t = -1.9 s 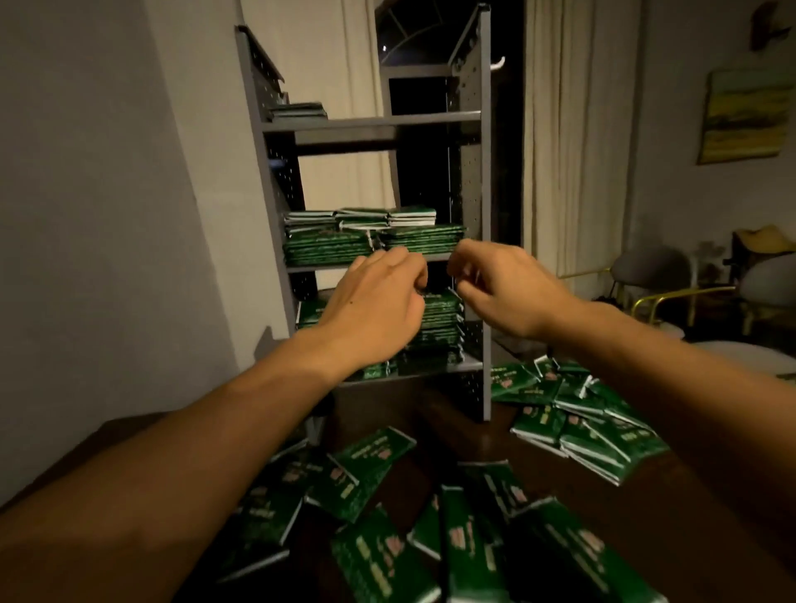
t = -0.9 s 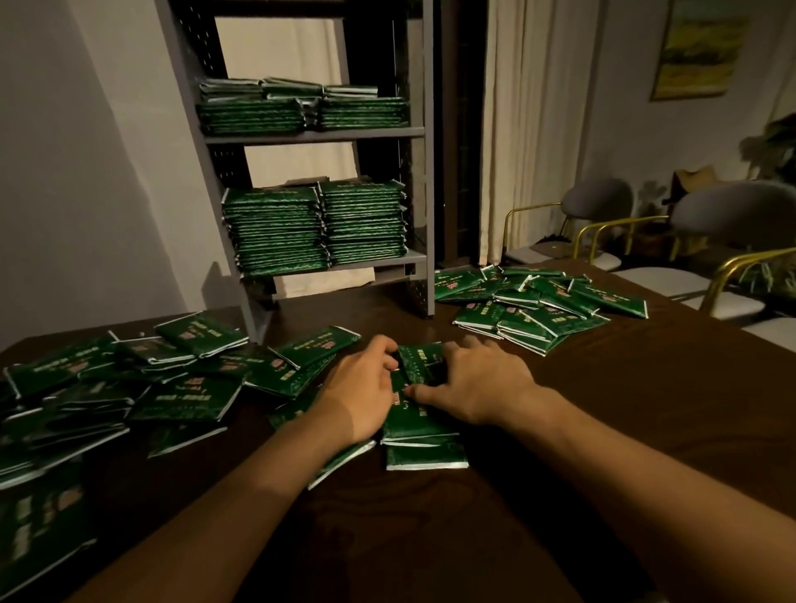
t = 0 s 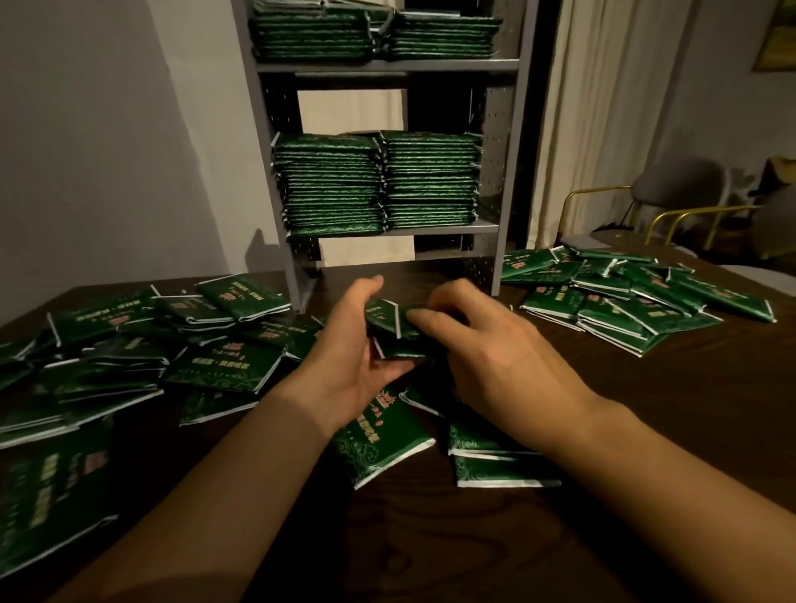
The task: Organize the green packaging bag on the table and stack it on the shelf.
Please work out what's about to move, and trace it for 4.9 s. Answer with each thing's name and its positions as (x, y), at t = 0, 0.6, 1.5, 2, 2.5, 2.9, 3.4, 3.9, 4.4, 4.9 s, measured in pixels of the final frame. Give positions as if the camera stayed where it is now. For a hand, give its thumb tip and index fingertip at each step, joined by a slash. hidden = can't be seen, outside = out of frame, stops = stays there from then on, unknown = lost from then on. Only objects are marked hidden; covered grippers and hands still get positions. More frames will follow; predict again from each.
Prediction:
stack of green packaging bags: (404, 333) (444, 319) (401, 323) (406, 323) (449, 324) (457, 331) (443, 344) (444, 318) (433, 218) (395, 56)
left hand: (393, 282)/(416, 299) (398, 306)/(405, 298) (405, 302)/(376, 292) (397, 305)/(371, 287) (434, 322)/(420, 303) (425, 302)/(407, 293) (418, 355)/(412, 303) (418, 309)/(409, 295) (386, 193)/(396, 211) (333, 33)/(345, 58)
right hand: (452, 353)/(415, 310) (492, 312)/(494, 291) (505, 445)/(493, 359) (501, 363)/(489, 344) (489, 324)/(482, 305) (480, 332)/(478, 294) (470, 359)/(464, 305) (481, 322)/(483, 286) (488, 203)/(467, 199) (454, 23)/(457, 53)

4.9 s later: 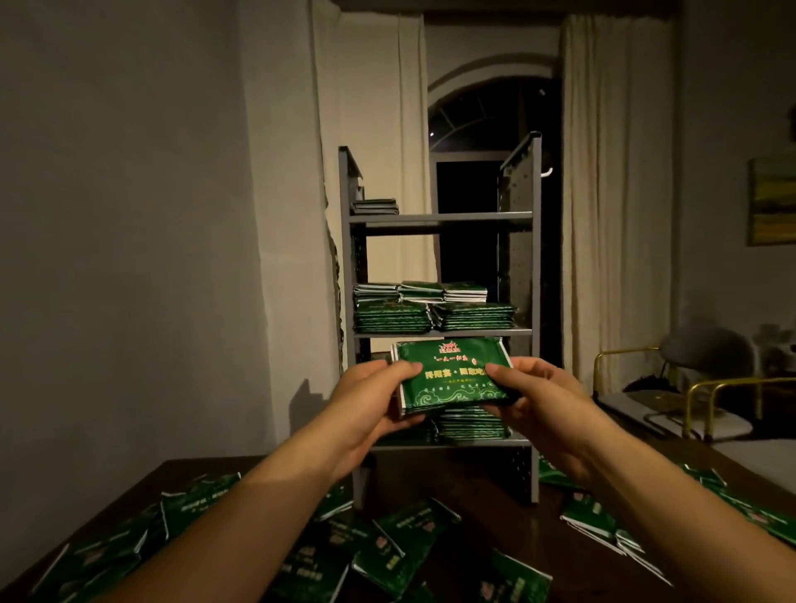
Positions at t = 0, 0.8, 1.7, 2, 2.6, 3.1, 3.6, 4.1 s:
stack of green packaging bags: (453, 374) (414, 314) (428, 268) (392, 270) (370, 278) stops
stack of green packaging bags: (403, 545) (403, 545) (403, 545) (403, 545) (403, 545) (403, 545) (403, 545) (430, 553)
left hand: (418, 368)/(422, 372) (389, 309)/(394, 309) (398, 294)/(396, 304) (418, 311)/(396, 313) (417, 317)/(393, 322) (416, 318)/(396, 312) (412, 372)/(404, 367) (410, 518)/(423, 498)
right hand: (488, 369)/(490, 364) (453, 335)/(445, 307) (445, 288)/(445, 259) (413, 283)/(405, 260) (378, 281)/(373, 265) (391, 278)/(386, 269) (446, 358)/(440, 356) (476, 532)/(469, 530)

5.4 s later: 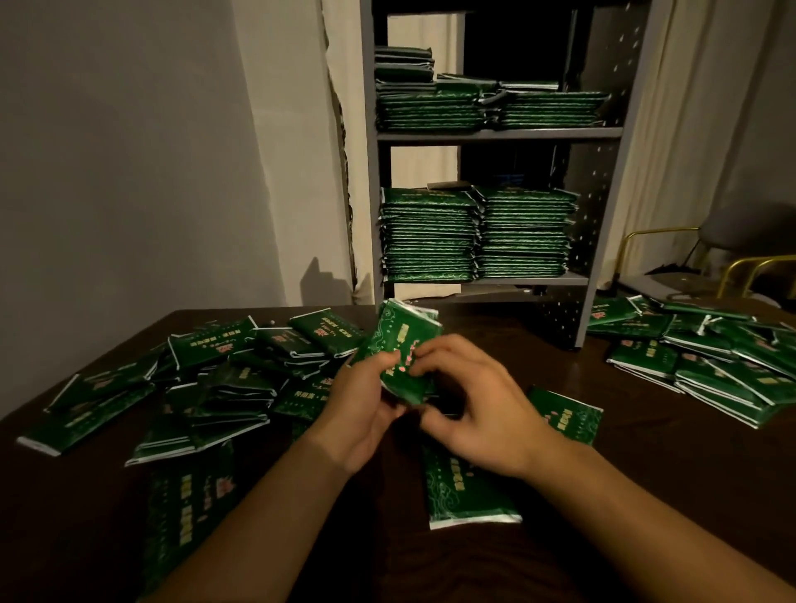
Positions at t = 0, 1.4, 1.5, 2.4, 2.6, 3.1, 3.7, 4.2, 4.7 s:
stack of green packaging bags: (404, 351) (422, 361) (419, 355) (436, 365) (430, 365) (429, 354) (443, 371) (470, 389) (473, 394)
left hand: (397, 356)/(411, 344) (404, 359)/(411, 341) (400, 352)/(404, 332) (416, 361)/(422, 347) (411, 364)/(414, 347) (419, 369)/(418, 336) (441, 370)/(439, 353) (470, 398)/(454, 367) (441, 394)/(436, 348)
right hand: (421, 406)/(411, 372) (504, 368)/(511, 364) (524, 396)/(543, 376) (447, 466)/(446, 420) (462, 472)/(452, 447) (528, 379)/(520, 374) (539, 346)/(543, 350) (482, 368)/(500, 345) (508, 392)/(500, 341)

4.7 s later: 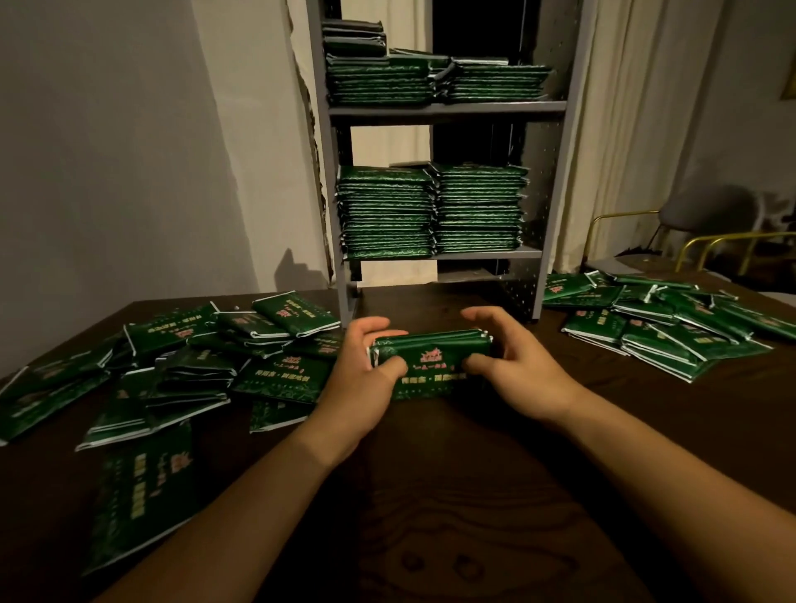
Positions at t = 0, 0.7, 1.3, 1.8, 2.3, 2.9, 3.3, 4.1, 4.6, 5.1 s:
stack of green packaging bags: (432, 364) (428, 325) (446, 233) (453, 103) (449, 2) (425, 6) (413, 31) stops
loose pile of green packaging bags: (201, 385) (201, 385) (201, 385) (201, 385) (201, 385) (201, 385) (201, 385) (201, 385) (201, 385) (215, 406)
left hand: (399, 364)/(394, 320) (398, 336)/(402, 321) (408, 196)/(414, 226) (431, 66)/(434, 98) outside/(403, 1) (437, 46)/(417, 54) (428, 66)/(407, 72) (361, 52)/(365, 50) (216, 163)/(240, 134) (136, 502)/(170, 346)
right hand: (463, 359)/(455, 311) (461, 326)/(454, 314) (532, 278)/(525, 179) (538, 100)/(518, 43) outside (457, 26)/outside (427, 36)/outside (405, 12)/(394, 4) (275, 183)/(281, 158) (211, 413)/(223, 310)

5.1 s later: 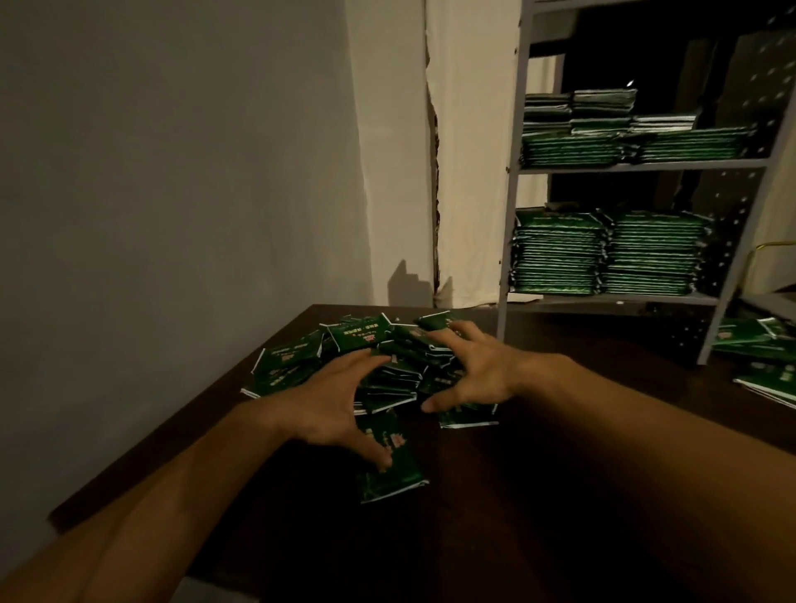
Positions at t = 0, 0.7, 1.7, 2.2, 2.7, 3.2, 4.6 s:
stack of green packaging bags: (413, 352) (416, 350) (613, 401) (605, 394) (601, 390) (598, 376) (529, 338)
loose pile of green packaging bags: (398, 400) (418, 401) (643, 476) (643, 471) (634, 467) stops
left hand: (390, 461)/(391, 353) (410, 422)/(397, 347) (650, 435)/(568, 360) (611, 411)/(558, 358) (567, 390)/(553, 371) (607, 357)/(606, 356) (506, 334)/(498, 333)
right hand: (426, 408)/(422, 329) (415, 392)/(423, 336) (645, 392)/(650, 395) (621, 416)/(621, 386) (649, 395)/(631, 381) (639, 364)/(632, 336) (620, 395)/(609, 328)

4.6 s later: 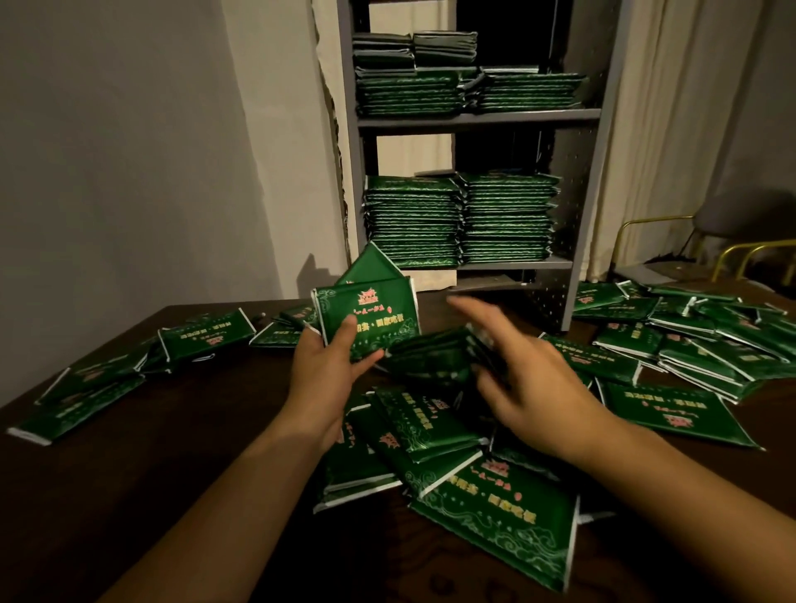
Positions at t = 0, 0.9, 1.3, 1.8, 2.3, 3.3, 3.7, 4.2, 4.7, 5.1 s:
stack of green packaging bags: (373, 317) (430, 330) (432, 343) (441, 359) (432, 372) (488, 165) (525, 33) outside (526, 2) (507, 29)
left hand: (353, 316)/(349, 315) (386, 341)/(390, 326) (391, 329)/(397, 318) (429, 387)/(421, 343) (405, 386)/(409, 338) (438, 195)/(435, 136) (488, 81)/(477, 10) (524, 68)/(509, 34) (551, 80)/(501, 94) (536, 102)/(508, 85)
right hand: (474, 373)/(449, 295) (486, 339)/(526, 372) (487, 358)/(487, 363) (459, 402)/(473, 313) (457, 386)/(452, 342) (561, 182)/(555, 142) (601, 50)/outside outside (575, 31)/outside (524, 35)/outside

